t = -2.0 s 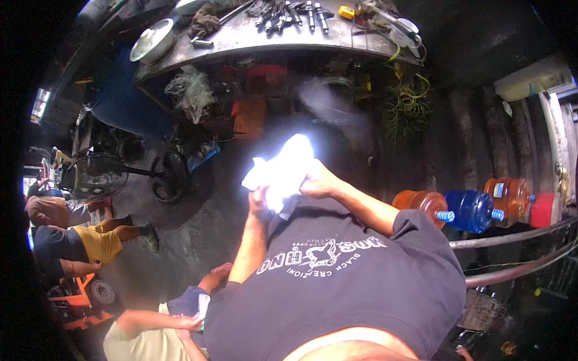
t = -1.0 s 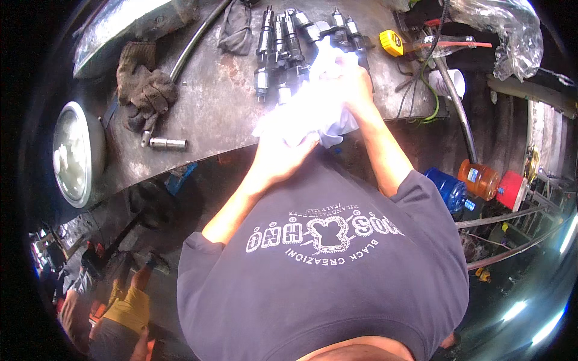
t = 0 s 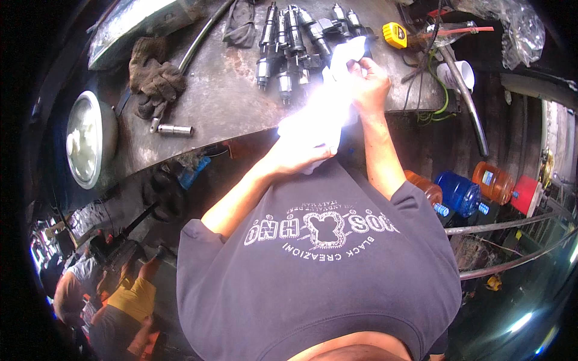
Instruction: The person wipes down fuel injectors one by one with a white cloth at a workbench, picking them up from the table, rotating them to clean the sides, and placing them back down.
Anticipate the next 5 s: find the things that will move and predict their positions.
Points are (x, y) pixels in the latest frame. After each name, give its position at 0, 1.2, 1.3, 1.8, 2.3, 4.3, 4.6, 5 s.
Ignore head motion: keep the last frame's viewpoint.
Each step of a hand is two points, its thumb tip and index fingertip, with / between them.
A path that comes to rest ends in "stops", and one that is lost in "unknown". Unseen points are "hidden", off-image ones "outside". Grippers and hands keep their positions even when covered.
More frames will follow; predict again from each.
white cloth: (321, 108) (224, 95) (227, 97) (150, 100) (204, 78) (195, 78) stops
dark metal fuel injector: (266, 45) (266, 45) (266, 45) (266, 45) (266, 45) outside outside outside
metal pump lever: (467, 97) (467, 97) (467, 97) (467, 97) (467, 97) (456, 87) (449, 91) (443, 89)
left hand: (329, 149)/(327, 136) (258, 137)/(246, 92) (255, 132)/(247, 102) (127, 94)/(111, 98) (232, 81)/(224, 52) outside/(340, 0) outside outside
right hand: (353, 65)/(351, 59) (293, 130)/(293, 116) (278, 136)/(272, 121) (361, 107)/(365, 87) (379, 126)/(386, 114) (460, 122)/(467, 118) (452, 123)/(461, 120) (447, 125)/(455, 123)

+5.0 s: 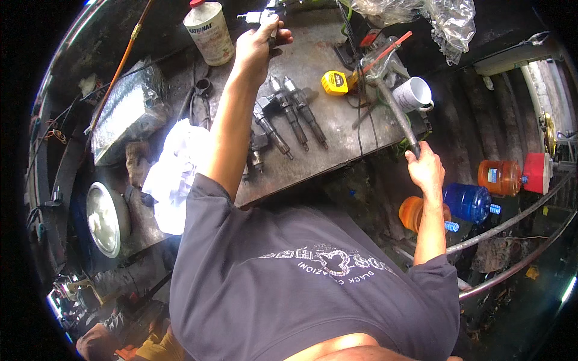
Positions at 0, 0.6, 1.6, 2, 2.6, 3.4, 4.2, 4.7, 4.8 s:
dark metal fuel injector: (270, 18) (280, 32) (261, 55) (262, 89) (270, 120) (289, 27) (285, 19) (267, 25) (261, 30)
metal pump lever: (400, 116) (394, 117) (402, 113) (409, 127) (409, 127) (404, 113) (398, 115) stops
left hand: (273, 21)/(280, 27) (281, 35)/(288, 41) (268, 70)/(275, 74) (270, 120)/(276, 118) (278, 158)/(264, 148) (276, 39)/(269, 38) (270, 25)/(270, 21) (251, 37)/(255, 24) (249, 42)/(249, 27)
right hand: (411, 153)/(421, 147) (405, 155)/(416, 149) (413, 148)/(426, 139) (320, 121)/(323, 104) (275, 127)/(259, 131) (417, 148)/(427, 141) (411, 152)/(421, 148) (407, 153)/(416, 151) (406, 153)/(415, 152)

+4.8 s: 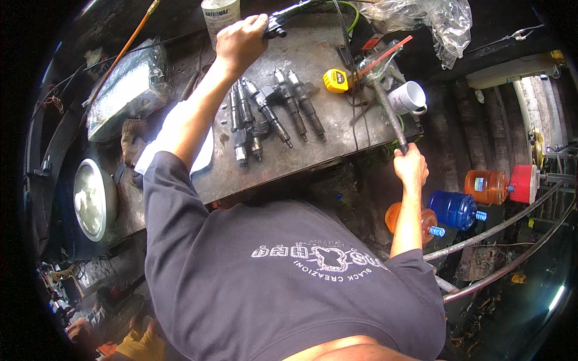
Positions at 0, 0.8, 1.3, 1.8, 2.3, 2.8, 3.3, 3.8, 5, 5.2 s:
white cloth: (165, 140) (165, 140) (165, 140) (165, 140) (165, 140) (165, 140) (145, 193) (116, 226) (142, 212) (141, 212)
dark metal fuel injector: (275, 22) (255, 28) (285, 16) (294, 18) (285, 31) (267, 88) (174, 157) (183, 158) (209, 147) (207, 158)
metal pump lever: (393, 118) (398, 114) (399, 113) (394, 116) (395, 115) (404, 126) stops
left hand: (262, 31)/(265, 17) (261, 42)/(257, 41) (286, 3)/(294, 10) (294, 5)/(302, 11) (292, 34)/(295, 39) (274, 102)/(279, 106) (191, 176)/(193, 173) (198, 179)/(200, 177) (230, 164)/(220, 140) (212, 162)/(206, 140)
right hand: (400, 151)/(408, 151) (408, 147)/(418, 142) (411, 145)/(419, 144) (404, 149)/(413, 148) (402, 146)/(412, 145) (338, 126)/(342, 115) (189, 138)/(184, 110) (205, 113)/(183, 111) (189, 151)/(186, 134) (206, 157)/(205, 119)

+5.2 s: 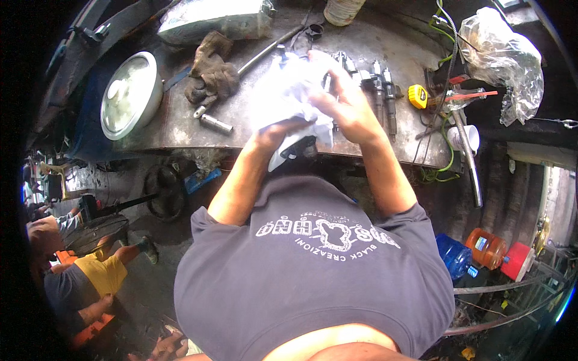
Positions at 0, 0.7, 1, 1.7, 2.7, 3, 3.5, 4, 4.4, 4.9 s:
white cloth: (289, 99) (300, 106) (303, 103) (296, 114) (286, 90) (245, 68) (272, 86) (272, 96) (265, 80) (253, 90)
dark metal fuel injector: (296, 104) hidden hidden hidden (288, 123) (271, 107) (293, 135) (297, 129) (313, 125) (345, 113)
left hand: (302, 109)/(303, 87) (331, 119)/(321, 85) (327, 126)/(321, 98) (321, 130)/(320, 105) (306, 92)/(300, 74) (236, 59)/(251, 44) (233, 79)/(245, 67) (265, 94)/(273, 82) (263, 63)/(266, 52) (234, 81)/(254, 62)
right hand: (310, 100)/(319, 67) (335, 92)/(337, 75) (335, 78)/(334, 67) (310, 98)/(314, 93) (315, 82)/(309, 64) (335, 105)/(335, 91) (309, 146)/(289, 149) (303, 150)/(304, 138) (314, 150)/(313, 149) (348, 161)/(346, 163)

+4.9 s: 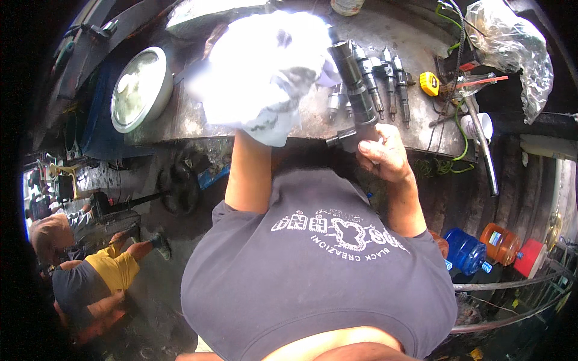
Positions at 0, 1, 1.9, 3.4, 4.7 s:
white cloth: (262, 74) (304, 61) (270, 63) (311, 97) (320, 99)
dark metal fuel injector: (356, 95) (351, 116) (358, 114) (349, 129) (324, 100)
left hand: (243, 67)/(263, 49) (296, 69)/(303, 60) (291, 64)/(296, 43) (315, 95)/(333, 90) (333, 115)/(356, 103)
right hand: (361, 142)/(359, 147) (358, 152)/(337, 134) (380, 146)/(375, 139) (351, 141)/(357, 137) (343, 153)/(334, 148)

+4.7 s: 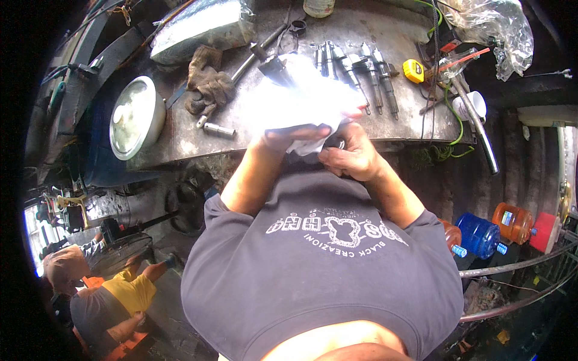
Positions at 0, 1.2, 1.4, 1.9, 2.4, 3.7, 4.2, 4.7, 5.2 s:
white cloth: (298, 104) (248, 98) (282, 91) (253, 109) (255, 82) (313, 122) (308, 117) (303, 115) (298, 125)
dark metal fuel injector: (303, 104) (329, 95) (318, 117) (309, 159) (307, 109) (314, 131) (291, 94) (291, 89) (300, 118)
left hand: (312, 118)/(335, 102) (235, 87)/(254, 64) (255, 76)/(293, 57) (268, 96)/(272, 73) (255, 71)/(248, 50) (277, 111)/(317, 92) (286, 115)/(308, 96) (281, 105)/(305, 92) (293, 114)/(319, 109)
right hand: (328, 153)/(320, 149) (340, 141)/(340, 148) (324, 146)/(321, 113) (319, 169)/(297, 144) (325, 139)/(332, 132) (364, 114)/(358, 106) (340, 139)/(338, 133) (332, 143)/(334, 140) (332, 137)/(320, 142)

